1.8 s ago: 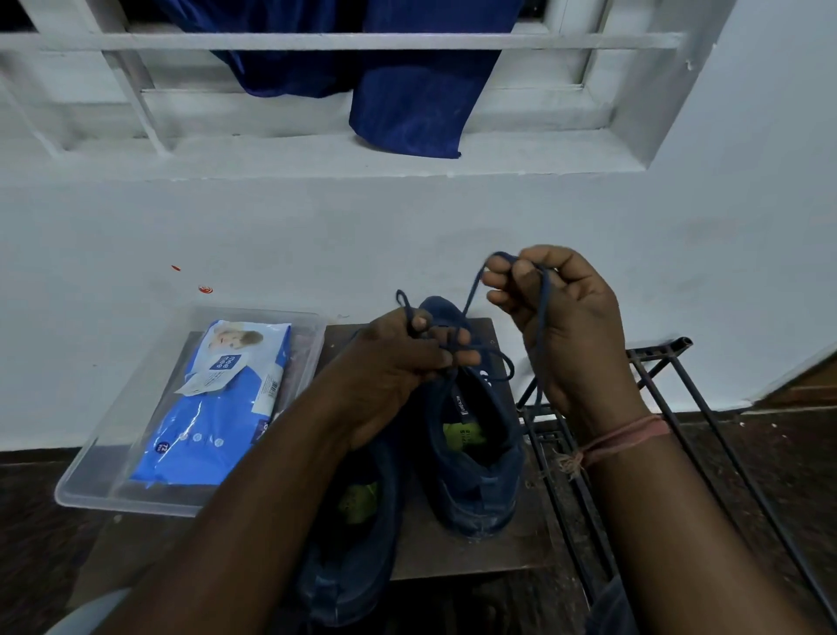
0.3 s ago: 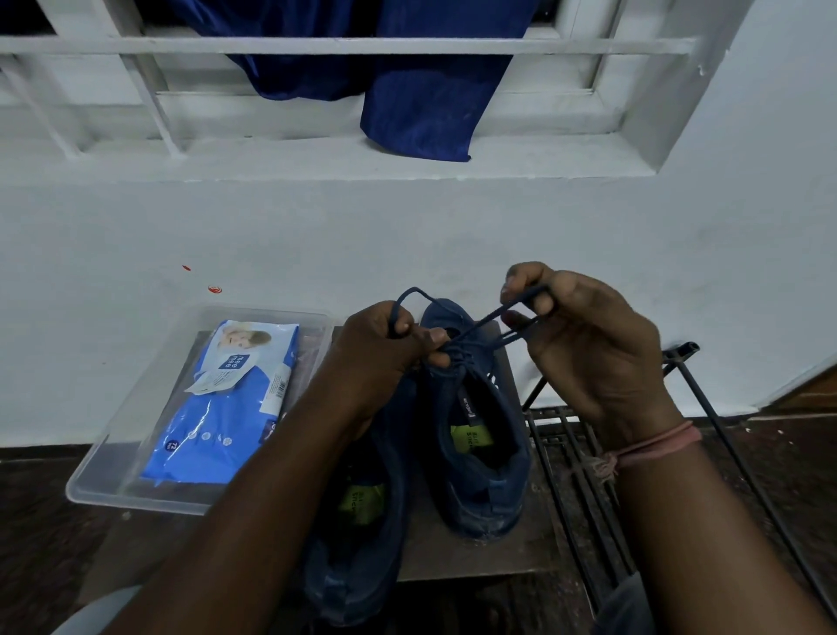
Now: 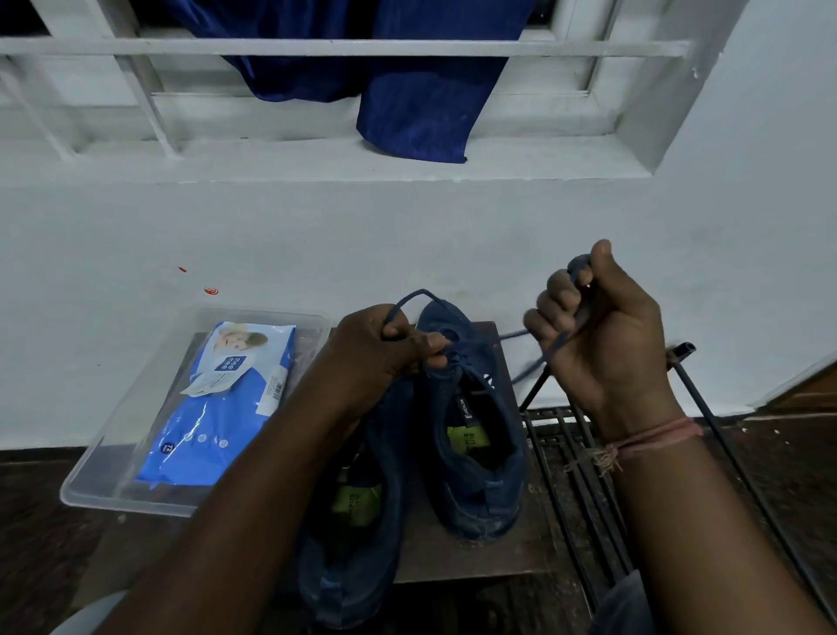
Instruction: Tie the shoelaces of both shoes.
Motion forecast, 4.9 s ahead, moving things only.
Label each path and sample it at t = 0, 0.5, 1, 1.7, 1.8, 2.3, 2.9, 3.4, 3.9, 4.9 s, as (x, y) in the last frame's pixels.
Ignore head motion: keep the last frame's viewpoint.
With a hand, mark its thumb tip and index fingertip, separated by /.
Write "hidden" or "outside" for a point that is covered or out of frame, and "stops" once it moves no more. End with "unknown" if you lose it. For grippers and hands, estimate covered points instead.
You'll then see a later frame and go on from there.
left hand: (434, 344)/(391, 339) (380, 337)/(355, 300) (440, 358)/(435, 370) (439, 315)/(457, 348) (426, 298)/(448, 318) (399, 317)/(419, 322) (459, 350)/(449, 329) (456, 351)/(459, 334) (448, 333)/(452, 335) (408, 340)/(402, 356)
right hand: (596, 246)/(585, 283) (519, 296)/(514, 328) (484, 379)/(490, 388) (493, 312)/(486, 334) (497, 301)/(484, 315) (495, 320)/(475, 328) (464, 349)/(466, 336) (474, 332)/(474, 331) (472, 361)/(463, 333) (539, 373)/(552, 379)

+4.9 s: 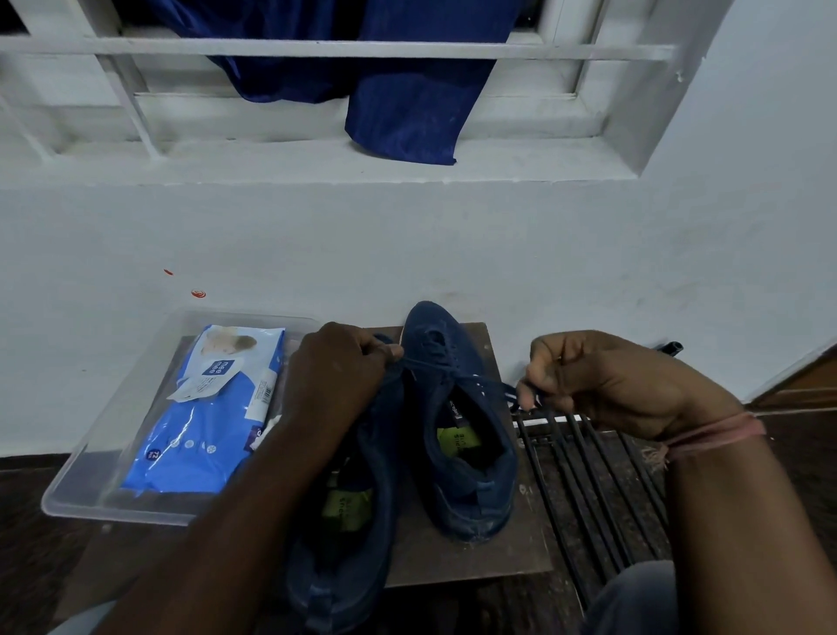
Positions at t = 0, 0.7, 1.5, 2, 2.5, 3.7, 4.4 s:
navy blue sneaker: (351, 487) (346, 485) (331, 514) (326, 518) (339, 501) (379, 475) (386, 474)
left hand: (398, 342)/(392, 358) (382, 356)/(382, 358) (338, 474)/(331, 437) (320, 398)/(317, 403) (289, 390)/(301, 367) (339, 375)/(341, 381) (344, 390)/(347, 398)
right hand: (529, 375)/(541, 381) (466, 411)/(470, 378) (366, 395)/(369, 393) (374, 389)/(360, 386) (415, 356)/(398, 348) (381, 374)/(361, 381) (393, 375)/(387, 386)

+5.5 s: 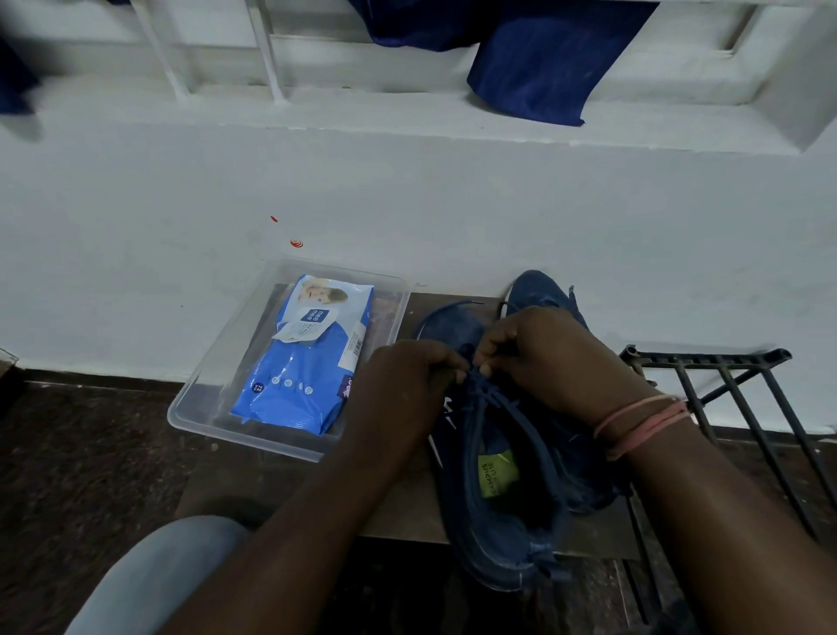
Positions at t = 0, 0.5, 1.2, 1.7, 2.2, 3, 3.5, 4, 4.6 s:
navy blue sneaker: (488, 443) (486, 435) (484, 436) (486, 433) (488, 436) (485, 423) (487, 428) (478, 428) (485, 429)
left hand: (458, 366)/(470, 366) (452, 349)/(454, 354) (449, 349)/(450, 357) (449, 363)/(443, 360) (461, 360)/(466, 364) (458, 369)/(464, 364) (453, 356)/(462, 365) (459, 367)/(463, 364) (464, 366)/(449, 387)
right hand: (495, 357)/(480, 371) (488, 348)/(483, 356) (492, 350)/(491, 374) (503, 357)/(496, 364) (509, 361)/(491, 372) (508, 361)/(495, 368) (504, 359)/(503, 369) (504, 364)/(499, 373) (510, 378)/(503, 367)

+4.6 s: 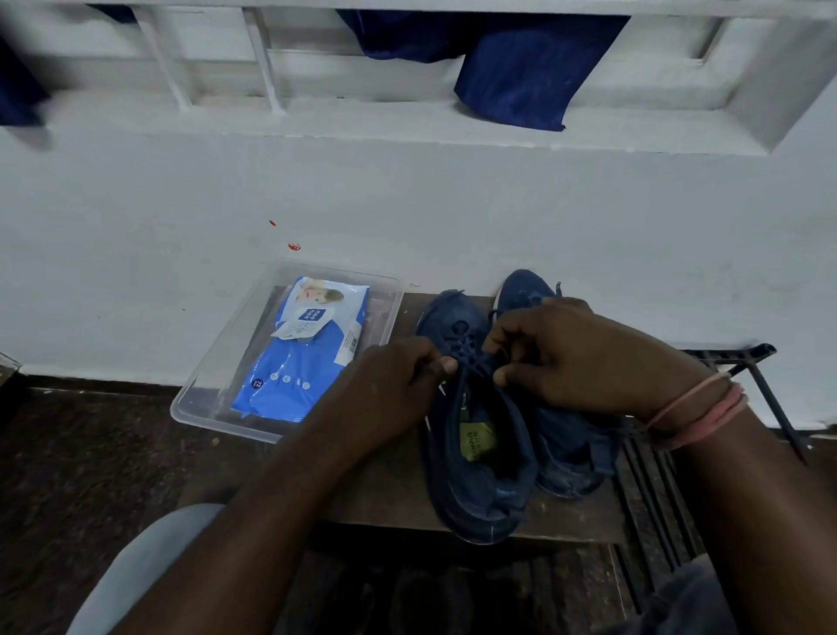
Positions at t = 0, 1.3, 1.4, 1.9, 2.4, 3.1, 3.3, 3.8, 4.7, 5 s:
left hand: (453, 358)/(439, 378) (432, 262)/(458, 290) (427, 286)/(448, 295) (405, 287)/(417, 309) (445, 312)/(442, 305) (433, 297)/(437, 307) (442, 313)/(430, 319) (410, 349)/(383, 291) (442, 348)/(429, 377) (427, 293)/(448, 311)
right hand: (496, 368)/(489, 358) (475, 289)/(480, 320) (481, 284)/(463, 304) (514, 222)/(496, 237) (484, 333)/(462, 340) (492, 286)/(496, 311) (555, 230)/(567, 270) (495, 302)/(524, 323) (500, 342)/(527, 371) (496, 277)/(492, 311)

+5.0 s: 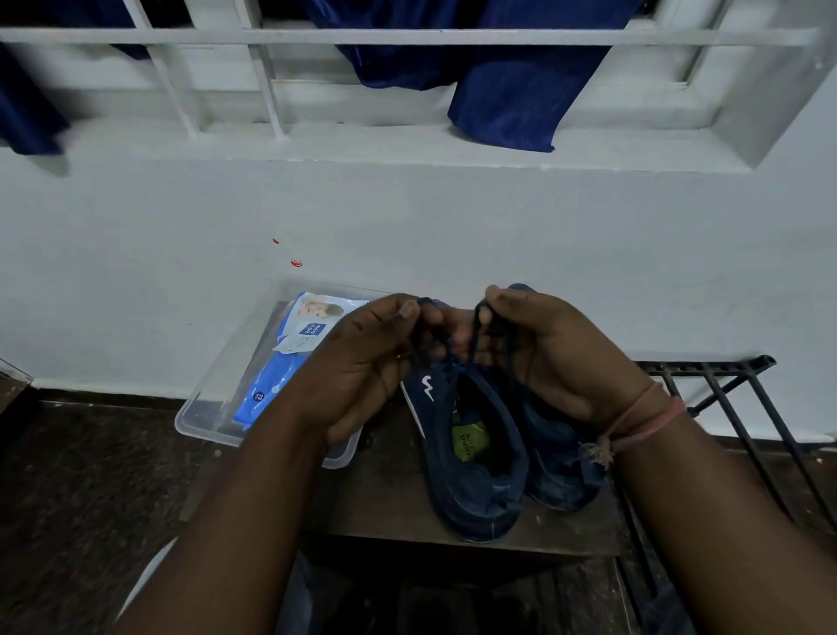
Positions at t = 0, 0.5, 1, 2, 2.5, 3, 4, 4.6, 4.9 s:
left hand: (419, 309)/(439, 326) (431, 329)/(458, 313) (447, 341)/(443, 334) (438, 332)/(442, 322) (444, 329)/(437, 340) (440, 328)/(443, 349) (404, 329)/(397, 352) (477, 426)/(433, 419) (435, 402)/(432, 404)
right hand: (486, 293)/(482, 326) (460, 336)/(437, 323) (455, 337)/(443, 326) (458, 355)/(449, 363) (428, 374)/(449, 371) (461, 337)/(458, 323) (542, 363)/(558, 377) (573, 409)/(589, 413) (590, 422)/(586, 419)

